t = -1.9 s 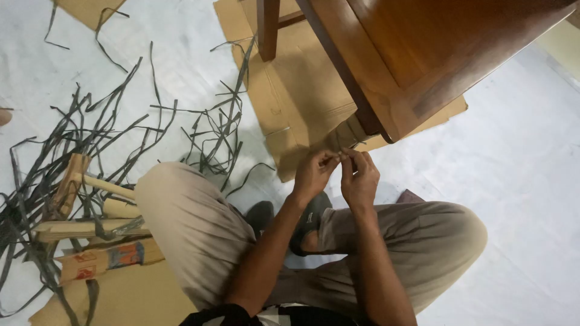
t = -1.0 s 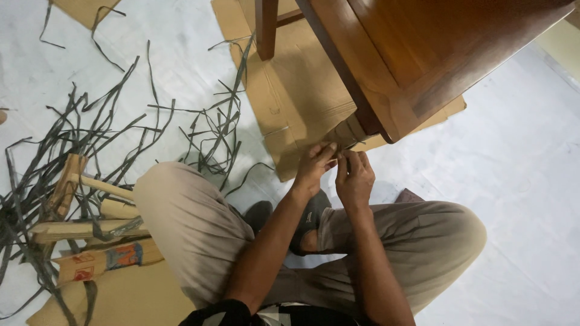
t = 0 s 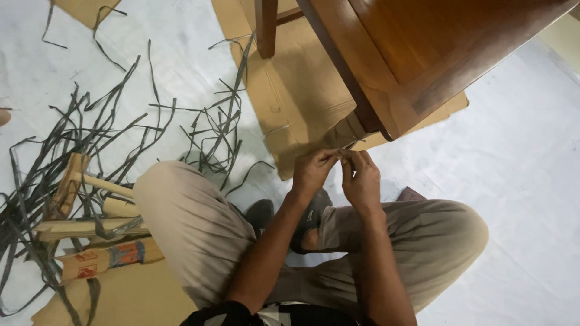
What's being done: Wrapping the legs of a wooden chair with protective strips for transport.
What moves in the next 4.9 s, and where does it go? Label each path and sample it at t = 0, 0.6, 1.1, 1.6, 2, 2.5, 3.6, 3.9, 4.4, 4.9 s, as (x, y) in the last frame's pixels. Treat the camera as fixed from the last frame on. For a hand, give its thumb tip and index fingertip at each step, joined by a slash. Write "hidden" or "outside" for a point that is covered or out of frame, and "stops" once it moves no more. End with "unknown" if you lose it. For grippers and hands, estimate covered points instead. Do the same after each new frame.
left hand: (339, 158)/(337, 151) (333, 150)/(331, 149) (336, 152)/(333, 151) (336, 157)/(335, 157) (333, 141)/(333, 139) (334, 158)/(332, 157) (339, 163)/(345, 160) (338, 159)/(341, 152) (342, 155)/(342, 150) (344, 147)/(342, 149)
right hand: (344, 160)/(340, 155) (360, 149)/(363, 152) (364, 147)/(365, 152) (366, 148)/(368, 153) (355, 157)/(357, 162) (363, 148)/(364, 152) (351, 153)/(349, 157) (346, 154)/(346, 153) (348, 153)/(348, 149) (352, 152)/(349, 149)

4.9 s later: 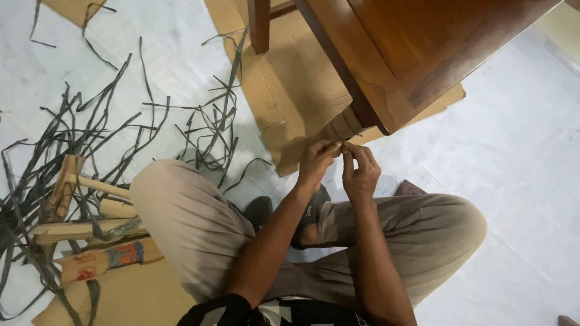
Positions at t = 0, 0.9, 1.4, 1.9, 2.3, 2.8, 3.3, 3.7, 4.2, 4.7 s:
left hand: (339, 144)/(338, 146) (340, 145)/(339, 145) (338, 147)/(337, 144) (337, 149)/(337, 144) (339, 144)/(338, 140) (336, 144)/(337, 140) (338, 149)/(337, 145) (339, 148)/(340, 145) (336, 151)/(335, 148) (301, 157)/(299, 155)
right hand: (346, 148)/(344, 146) (346, 147)/(343, 145) (346, 147)/(343, 146) (344, 147)/(341, 145) (346, 148)/(346, 147) (353, 147)/(356, 147) (355, 147)/(361, 151) (356, 145)/(366, 150) (369, 147)/(370, 148) (315, 163)/(317, 163)

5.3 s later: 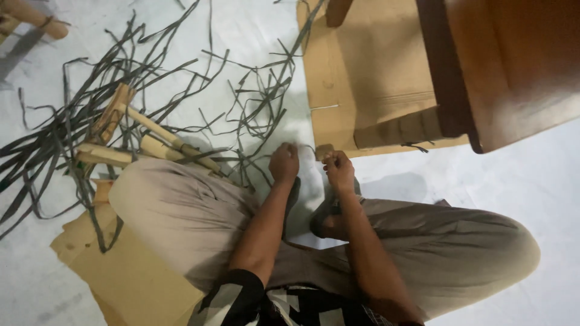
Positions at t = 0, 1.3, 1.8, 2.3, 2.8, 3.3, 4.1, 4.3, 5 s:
black rubber strip: hidden (262, 129) (268, 130) (331, 142) (339, 148) (431, 161) (390, 125) (385, 125) (367, 148)
left hand: (291, 147)/(291, 150) (263, 138)/(259, 129) (277, 124)/(267, 126) (346, 154)/(342, 150) (319, 131)/(319, 132) (349, 122)/(347, 118) (375, 120)/(375, 117) (366, 121)/(362, 124) (366, 145)/(364, 145)
right hand: (328, 155)/(326, 158) (325, 158)/(324, 160) (326, 158)/(325, 162) (348, 148)/(338, 154) (347, 165)/(346, 165) (432, 163)/(429, 170) (411, 143)/(409, 151) (405, 145)/(401, 154) (377, 150)/(371, 150)

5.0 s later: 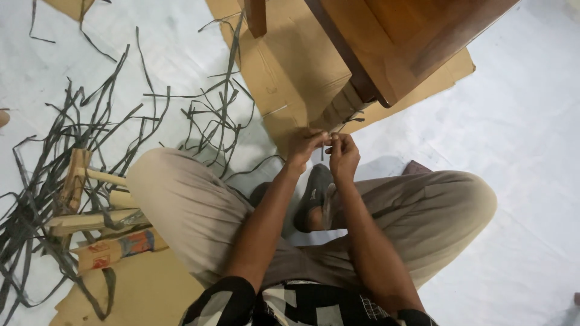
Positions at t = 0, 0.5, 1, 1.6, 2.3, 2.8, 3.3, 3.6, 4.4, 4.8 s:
black rubber strip: (328, 138) (334, 135) (336, 134) (335, 133) (333, 133) (333, 134) (331, 135) (333, 134) (341, 129) (339, 129)
left hand: (327, 134)/(326, 135) (337, 139)/(333, 141) (336, 140)/(333, 137) (330, 143)/(329, 137) (317, 125)/(326, 132) (331, 133)/(329, 134) (331, 140)/(329, 138) (328, 136)/(320, 136) (326, 124)/(323, 127) (326, 140)/(327, 135)
right hand: (337, 136)/(332, 138) (327, 148)/(321, 153) (339, 140)/(340, 139) (338, 146)/(336, 136) (335, 138)/(334, 138) (338, 137)/(335, 135) (333, 143)/(331, 140) (339, 138)/(340, 138) (350, 132)/(355, 136) (347, 139)/(351, 143)

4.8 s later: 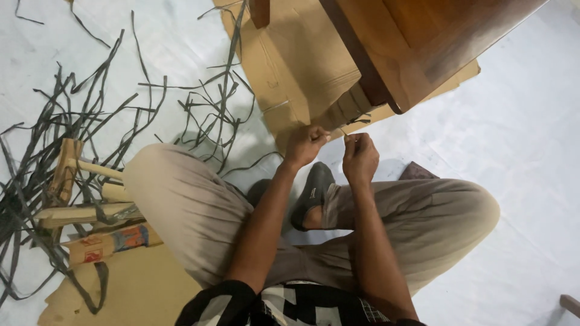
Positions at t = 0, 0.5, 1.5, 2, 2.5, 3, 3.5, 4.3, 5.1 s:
right hand: (348, 139)/(352, 143) (330, 146)/(330, 150) (336, 137)/(337, 139) (334, 137)/(334, 135) (337, 134)/(336, 134) (340, 133)/(337, 133) (335, 136)/(334, 135) (338, 134)/(336, 133) (343, 134)/(349, 134)

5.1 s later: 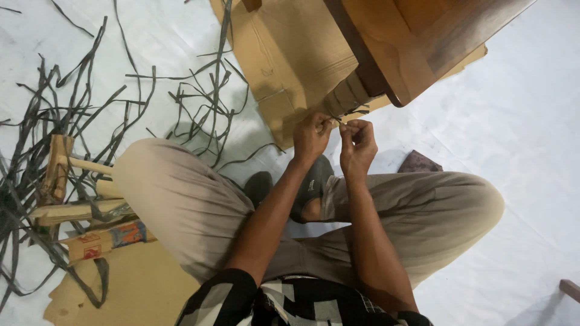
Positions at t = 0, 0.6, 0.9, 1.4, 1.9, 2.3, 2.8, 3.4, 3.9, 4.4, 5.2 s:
black rubber strip: hidden hidden hidden hidden hidden (220, 127) (246, 116) (293, 118) (306, 125) (319, 133) (365, 110)
left hand: (331, 120)/(328, 118) (336, 124)/(334, 124) (334, 123)/(331, 122) (319, 133)/(319, 130) (258, 124)/(258, 123) (219, 138)/(220, 137) (258, 113)/(257, 121) (305, 126)/(298, 125) (281, 112)/(277, 112) (310, 123)/(308, 124) (333, 80)/(335, 80)
right hand: (343, 126)/(349, 125) (345, 125)/(350, 122) (363, 120)/(367, 118) (349, 129)/(346, 131) (310, 144)/(308, 148) (300, 144)/(300, 149) (305, 143)/(305, 147) (298, 142)/(300, 140) (330, 133)/(327, 140) (327, 134)/(326, 147) (366, 105)/(366, 110)

